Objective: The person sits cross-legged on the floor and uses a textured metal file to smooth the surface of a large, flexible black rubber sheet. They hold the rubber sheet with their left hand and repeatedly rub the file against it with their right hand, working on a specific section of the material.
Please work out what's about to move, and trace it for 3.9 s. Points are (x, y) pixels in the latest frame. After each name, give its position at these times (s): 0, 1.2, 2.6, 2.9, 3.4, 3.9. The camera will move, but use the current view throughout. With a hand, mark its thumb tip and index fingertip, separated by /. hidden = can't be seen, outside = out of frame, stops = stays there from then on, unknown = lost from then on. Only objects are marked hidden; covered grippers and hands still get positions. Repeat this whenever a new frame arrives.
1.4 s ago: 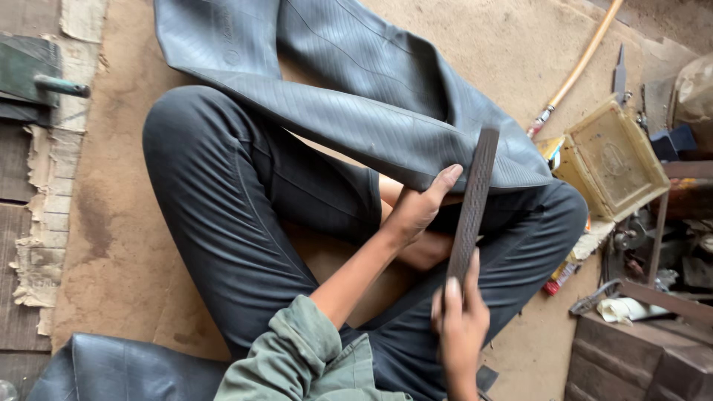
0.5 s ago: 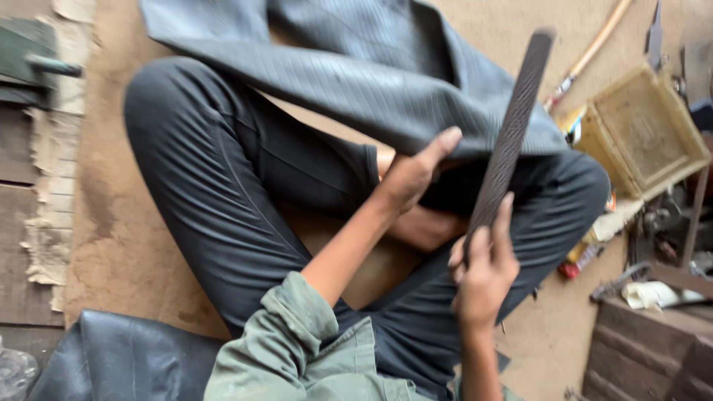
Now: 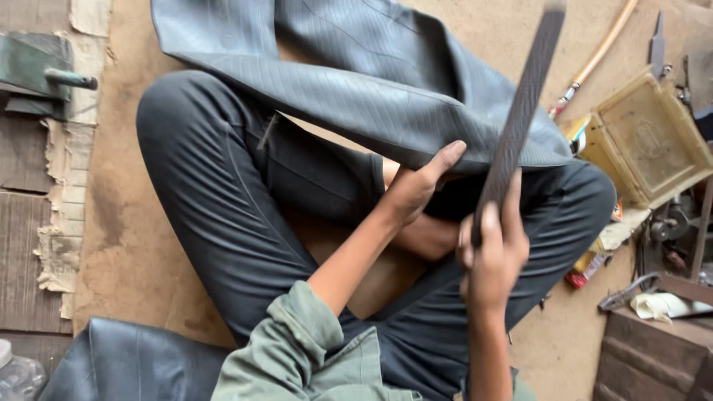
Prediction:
grey-black rubber inner tube: (356, 107) (364, 116) (363, 115) (368, 109) (370, 117) (367, 118)
textured metal file: (519, 123) (513, 144) (481, 229) (515, 114) (507, 141) (499, 185)
left hand: (458, 144)/(468, 129) (459, 156)/(460, 137) (462, 158)/(473, 146) (466, 164)/(476, 154) (465, 173)/(477, 163) (468, 178)/(478, 166)
right hand: (486, 212)/(513, 175) (483, 233)/(504, 199) (467, 298)/(490, 260) (487, 215)/(513, 175) (479, 235)/(506, 195) (471, 271)/(499, 235)

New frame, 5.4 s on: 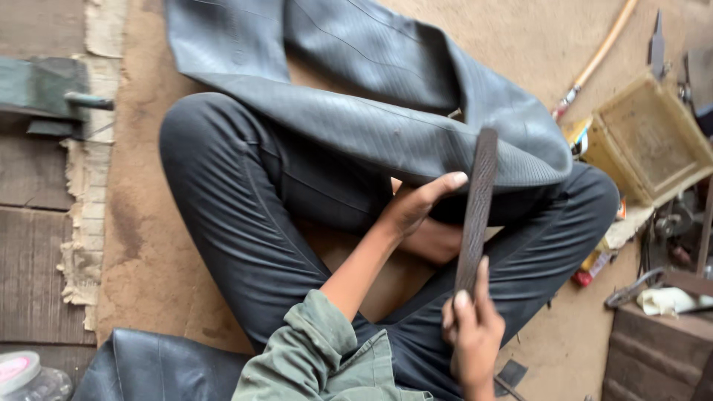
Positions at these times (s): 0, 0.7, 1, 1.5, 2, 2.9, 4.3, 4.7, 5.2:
grey-black rubber inner tube: (368, 130) (366, 127) (365, 128) (354, 118) (359, 122) (366, 114) (369, 107) (375, 120) (362, 121)
textured metal file: (477, 214) (478, 211) (518, 128) (485, 140) (482, 213) (529, 104) (526, 112) (528, 133) (502, 156)
left hand: (462, 180)/(468, 167) (461, 178)/(471, 170) (463, 176)/(472, 166) (459, 171)/(468, 161) (462, 173)/(470, 156) (477, 175)/(485, 159) (482, 165)/(491, 153) (479, 177)/(486, 157) (475, 175)/(480, 156)
right hand: (465, 292)/(486, 255) (462, 276)/(482, 240) (495, 223)/(514, 177) (466, 226)/(489, 190) (470, 278)/(487, 243) (497, 196)/(521, 159) (491, 199)/(524, 159) (485, 217)/(521, 181) (468, 233)/(501, 198)

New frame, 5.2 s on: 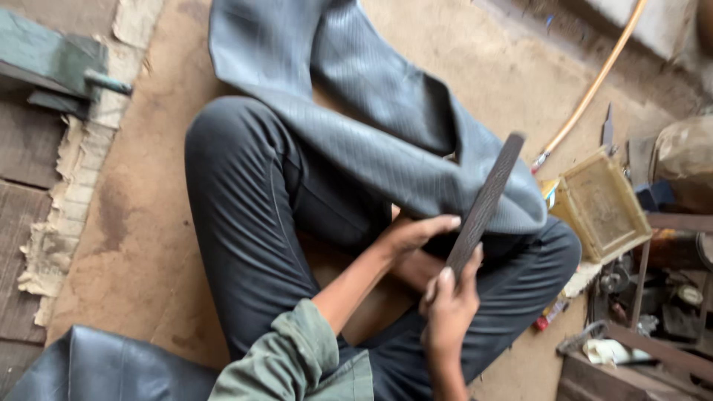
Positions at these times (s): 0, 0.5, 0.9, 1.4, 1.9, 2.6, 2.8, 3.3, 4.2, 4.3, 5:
grey-black rubber inner tube: (362, 154) (364, 148) (369, 148) (373, 136) (353, 170) (379, 151) (372, 144) (363, 141) (363, 132) (362, 133) (364, 148)
textured metal file: (483, 206) (472, 217) (501, 197) (594, 121) (476, 278) (463, 230) (453, 220) (478, 185) (486, 189) (511, 157) (528, 175)
left hand: (458, 219)/(462, 204) (453, 215)/(458, 201) (459, 206)/(467, 198) (496, 202)/(504, 186) (458, 224)/(463, 213) (467, 213)/(474, 204) (460, 202)/(469, 199) (449, 205)/(456, 196) (461, 195)/(471, 193) (461, 197)/(473, 198) (458, 209)/(465, 205)
right hand: (446, 271)/(478, 244) (430, 287)/(462, 259) (465, 267)/(498, 238) (528, 219)/(566, 183) (450, 358)/(479, 327) (437, 307)/(461, 280) (428, 293)/(454, 266) (442, 254)/(470, 227) (442, 258)/(472, 233) (461, 232)/(491, 207) (472, 239)/(507, 216)

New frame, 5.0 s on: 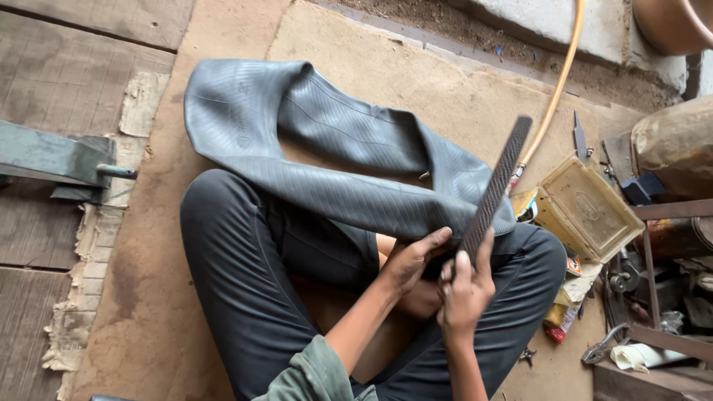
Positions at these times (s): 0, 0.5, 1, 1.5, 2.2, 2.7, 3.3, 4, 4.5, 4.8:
grey-black rubber inner tube: (348, 198) (345, 200) (339, 192) (339, 233) (341, 199) (337, 192) (348, 221) (334, 211) (341, 203) (349, 104)
textured metal file: (494, 189) (485, 192) (490, 168) (513, 151) (464, 216) (476, 226) (486, 210) (459, 252) (497, 190) (449, 65)
left hand: (443, 233)/(449, 228) (443, 231)/(453, 226) (436, 238)/(451, 246) (441, 265)/(441, 288) (440, 238)/(442, 226) (448, 239)/(448, 225) (445, 253)/(449, 252) (440, 238)/(446, 233) (443, 232)/(442, 220) (428, 128)/(427, 116)
right hand: (461, 257)/(488, 230) (452, 264)/(476, 238) (459, 236)/(481, 207) (488, 264)/(507, 220) (451, 292)/(470, 256) (464, 308)/(480, 269) (463, 281)/(483, 249) (447, 319)/(471, 287) (474, 238)/(489, 213) (443, 115)/(445, 79)

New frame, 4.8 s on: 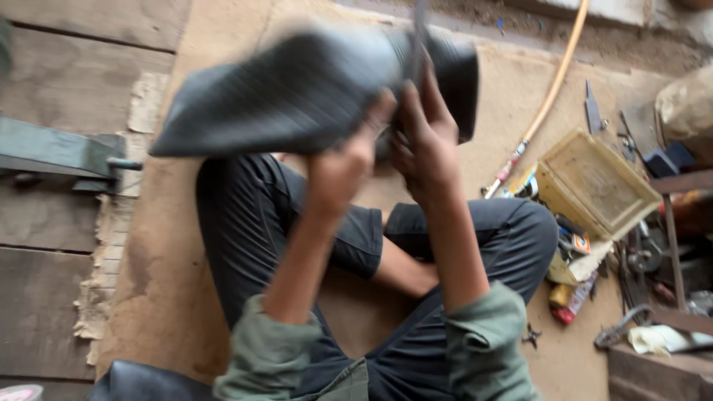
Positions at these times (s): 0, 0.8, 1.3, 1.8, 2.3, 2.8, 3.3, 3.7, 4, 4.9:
grey-black rubber inner tube: (312, 91) (258, 282) (240, 239) (235, 252) (241, 237) (241, 233) (242, 232) (233, 239) (239, 240) (248, 246)
textured metal file: (418, 47) (450, 225) (401, 246) (372, 233) (376, 190) (390, 162) (374, 142) (375, 194) (386, 179) (386, 168)
left hand: (389, 110)/(392, 99) (387, 241)/(386, 227) (371, 210)/(377, 200) (336, 227)/(346, 215) (332, 215)/(342, 205) (340, 209)/(350, 200) (344, 208)/(353, 196) (344, 210)/(354, 200) (346, 212)/(352, 202) (349, 219)/(354, 207)
right hand: (412, 98)/(419, 61) (453, 289)/(457, 258) (413, 327)/(425, 287) (386, 311)/(397, 273) (381, 267)/(393, 232) (390, 250)/(404, 216) (377, 229)/(393, 197) (381, 270)/(395, 234) (384, 263)/(398, 231) (388, 245)/(399, 215)

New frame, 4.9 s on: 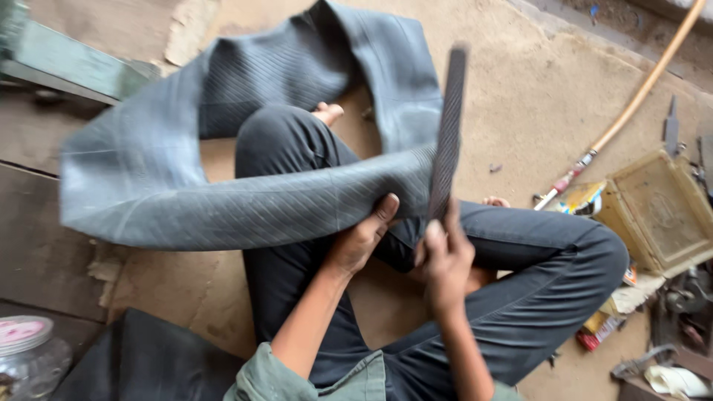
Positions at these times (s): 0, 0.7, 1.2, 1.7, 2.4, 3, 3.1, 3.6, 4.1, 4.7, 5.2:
grey-black rubber inner tube: (267, 209) (259, 192) (257, 194) (251, 200) (264, 202) (272, 192) (264, 191) (261, 193) (257, 192) (256, 194) (265, 195)
textured metal file: (448, 139) (425, 99) (433, 99) (422, 139) (447, 108) (448, 119) (429, 170) (428, 125) (413, 108) (409, 126) (423, 116)
left hand: (393, 198)/(400, 181) (388, 182)/(400, 165) (389, 190)/(398, 172) (384, 188)/(389, 172) (392, 189)/(401, 180) (400, 190)/(406, 177) (397, 188)/(405, 173) (383, 180)/(399, 171) (370, 180)/(393, 169) stops
right hand: (431, 234)/(450, 199) (414, 213)/(437, 173) (408, 219)/(435, 179) (401, 237)/(429, 200) (416, 211)/(443, 175) (424, 225)/(445, 189) (420, 256)/(438, 219) (419, 228)/(439, 190) (409, 225)/(425, 186) (409, 230)/(422, 192) (415, 227)/(431, 191)

